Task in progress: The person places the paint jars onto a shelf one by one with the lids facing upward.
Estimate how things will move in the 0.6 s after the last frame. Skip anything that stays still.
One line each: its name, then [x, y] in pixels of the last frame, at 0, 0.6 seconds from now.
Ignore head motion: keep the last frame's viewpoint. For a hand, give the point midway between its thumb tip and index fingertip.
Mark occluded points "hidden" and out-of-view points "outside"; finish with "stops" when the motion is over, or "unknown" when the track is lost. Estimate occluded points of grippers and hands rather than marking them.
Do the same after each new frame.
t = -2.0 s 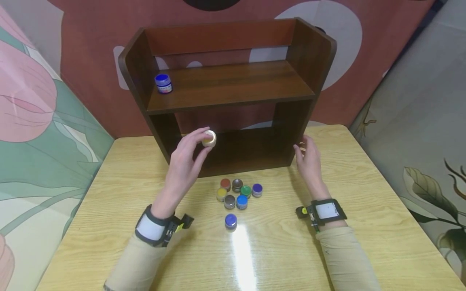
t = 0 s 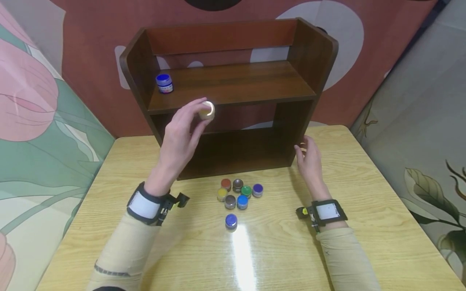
yellow paint jar: [207, 111] [203, 100]
left hand: [210, 113] [207, 102]

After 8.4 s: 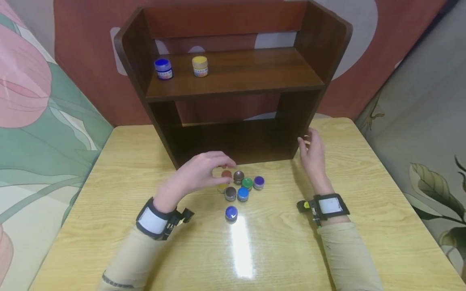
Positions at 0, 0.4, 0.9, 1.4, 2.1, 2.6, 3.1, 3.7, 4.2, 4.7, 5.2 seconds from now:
dark blue paint jar: [232, 213] [232, 213] [232, 213] [232, 212] [228, 190] [214, 176] [209, 178] stops
left hand: [236, 177] [240, 204] [238, 216] [239, 218] [234, 191] [221, 178] [216, 181] [216, 182] [215, 179] [213, 179] [213, 183]

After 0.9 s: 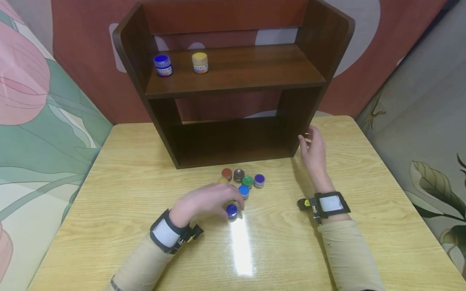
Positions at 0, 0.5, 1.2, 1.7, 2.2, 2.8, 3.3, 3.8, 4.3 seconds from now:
dark blue paint jar: [232, 212] [232, 210] [228, 188] [214, 174] [210, 177] stops
left hand: [238, 214] [239, 216] [234, 189] [222, 176] [216, 179] [216, 180] [215, 177] [213, 177] [213, 181]

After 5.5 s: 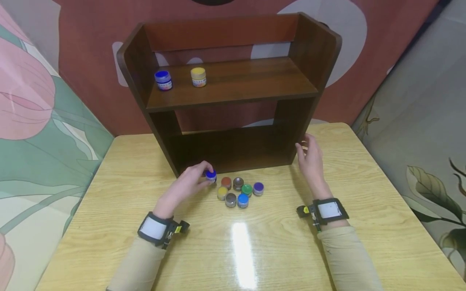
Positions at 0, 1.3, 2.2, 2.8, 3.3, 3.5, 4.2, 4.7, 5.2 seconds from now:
dark blue paint jar: [210, 176] [210, 159] [211, 151] [213, 143] [215, 134] [217, 129] [222, 117] [225, 108] [231, 94]
left hand: [215, 177] [213, 161] [214, 152] [216, 145] [218, 136] [219, 131] [225, 118] [229, 108] [235, 96]

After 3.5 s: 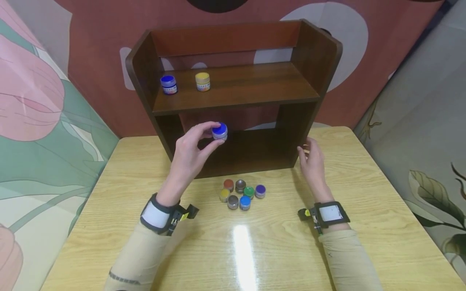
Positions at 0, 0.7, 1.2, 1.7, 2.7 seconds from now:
dark blue paint jar: [220, 132] [225, 120] [228, 111] [234, 98] hidden
left hand: [222, 134] [228, 121] [232, 112] [238, 100] unknown

